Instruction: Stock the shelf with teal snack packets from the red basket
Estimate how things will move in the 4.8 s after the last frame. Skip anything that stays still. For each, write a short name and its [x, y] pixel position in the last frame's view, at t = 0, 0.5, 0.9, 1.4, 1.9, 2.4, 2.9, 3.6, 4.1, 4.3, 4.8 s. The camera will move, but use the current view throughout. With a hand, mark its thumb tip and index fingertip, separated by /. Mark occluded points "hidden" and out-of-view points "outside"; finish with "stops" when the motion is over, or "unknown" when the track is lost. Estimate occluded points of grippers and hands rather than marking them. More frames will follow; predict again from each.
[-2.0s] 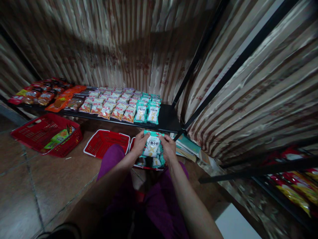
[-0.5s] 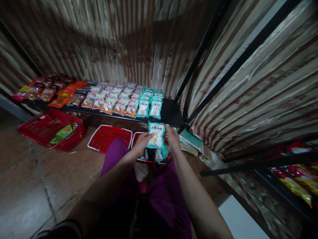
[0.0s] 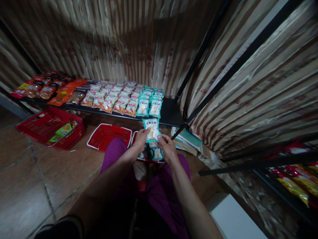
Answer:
teal snack packet: [152, 130] [154, 129] [158, 127] [154, 133] [154, 135] [153, 136] [159, 134] [160, 133] [158, 131] [156, 132] [155, 131]
left hand: [151, 128]/[151, 132] [151, 128]/[153, 131] [155, 138]/[153, 141] [148, 119]/[147, 118] [150, 122]/[149, 122] [150, 119]/[150, 122] [151, 122]/[149, 124] [148, 121]/[150, 123] [155, 122]/[155, 126] [152, 119]/[151, 124] [148, 117]/[147, 122]
right hand: [158, 136]/[159, 136] [160, 138]/[163, 135] [162, 138]/[165, 135] [161, 141]/[164, 136] [162, 143]/[166, 140] [163, 143]/[166, 142] [166, 142]/[168, 142] [168, 141]/[171, 140] [161, 144]/[155, 139] [158, 147]/[149, 141] unknown

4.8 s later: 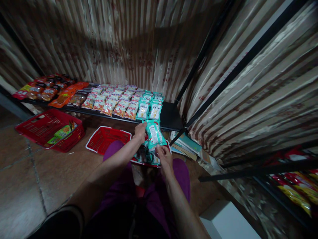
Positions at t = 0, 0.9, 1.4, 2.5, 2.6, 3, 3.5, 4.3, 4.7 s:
left hand: [147, 121]/[147, 125] [151, 123]/[150, 126] [158, 133]/[156, 131] [158, 143]/[157, 136] [159, 146]/[158, 137] [158, 150]/[157, 137] [155, 147]/[154, 132] [158, 150]/[155, 133] [154, 153]/[157, 136]

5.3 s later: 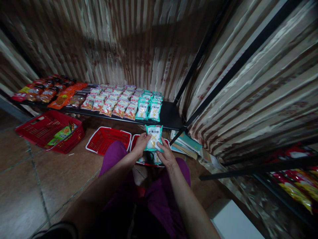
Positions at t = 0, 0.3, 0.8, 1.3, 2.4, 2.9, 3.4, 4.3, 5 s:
teal snack packet: [154, 137] [155, 137] [158, 136] [160, 137] [162, 127] [163, 131] [162, 130] [158, 118] [157, 116]
left hand: [152, 134]/[151, 134] [155, 135]/[153, 134] [157, 136]/[154, 132] [159, 134]/[158, 135] [160, 125]/[160, 125] [162, 130]/[161, 129] unknown
right hand: [157, 143]/[158, 134] [157, 143]/[158, 136] [160, 141]/[160, 136] [163, 141]/[162, 137] [164, 128]/[164, 125] [164, 133]/[164, 130] [163, 133]/[163, 129] [159, 120]/[160, 117] [158, 119]/[160, 115]

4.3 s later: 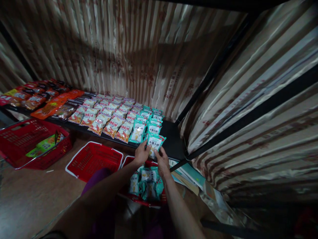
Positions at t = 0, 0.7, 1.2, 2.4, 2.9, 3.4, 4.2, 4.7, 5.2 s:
teal snack packet: [155, 145] [153, 141] [153, 140] [152, 138] [153, 138] [153, 137] [154, 135] stops
left hand: [150, 145]/[148, 140] [149, 145]/[146, 136] [150, 146]/[147, 135] [152, 145]/[155, 137] [154, 147]/[156, 137] [154, 146]/[156, 135] [154, 144]/[158, 133] stops
right hand: [155, 150]/[157, 143] [154, 146]/[157, 140] [154, 144]/[158, 139] [154, 142]/[158, 138] [164, 123]/[167, 119] [161, 115]/[161, 114] [162, 116]/[162, 113] [162, 113]/[163, 111] [155, 115]/[155, 113]

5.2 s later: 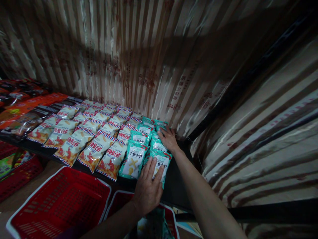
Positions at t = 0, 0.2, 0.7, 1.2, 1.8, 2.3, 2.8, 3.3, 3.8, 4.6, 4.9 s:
left hand: [157, 183]/[164, 167] [157, 183]/[164, 167] [157, 183]/[163, 167] [158, 182]/[161, 165] [159, 183]/[162, 165] [158, 182]/[161, 164] [158, 182]/[160, 164] [157, 183]/[158, 165] [159, 180]/[157, 163] [159, 183]/[153, 165] [147, 181]/[148, 164]
right hand: [158, 132]/[158, 128] [159, 131]/[159, 128] [158, 137]/[158, 132] [158, 144]/[156, 140] [159, 137]/[154, 138] [158, 137]/[153, 136] [154, 151]/[155, 143] [157, 151]/[157, 143] [169, 162]/[167, 155] [168, 168]/[169, 160] [168, 185]/[174, 171]

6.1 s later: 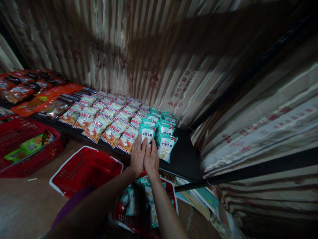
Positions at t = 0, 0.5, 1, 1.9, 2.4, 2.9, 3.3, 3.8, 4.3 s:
left hand: [146, 148]/[146, 139] [143, 151]/[146, 139] [145, 153]/[151, 143] [147, 155]/[154, 146] [148, 155]/[152, 142] [149, 153]/[152, 141] [149, 153]/[152, 141] [143, 151]/[147, 139] [146, 154]/[151, 147]
right hand: [149, 145]/[152, 139] [154, 170]/[154, 160] [164, 164]/[171, 156] [158, 150]/[169, 144] stops

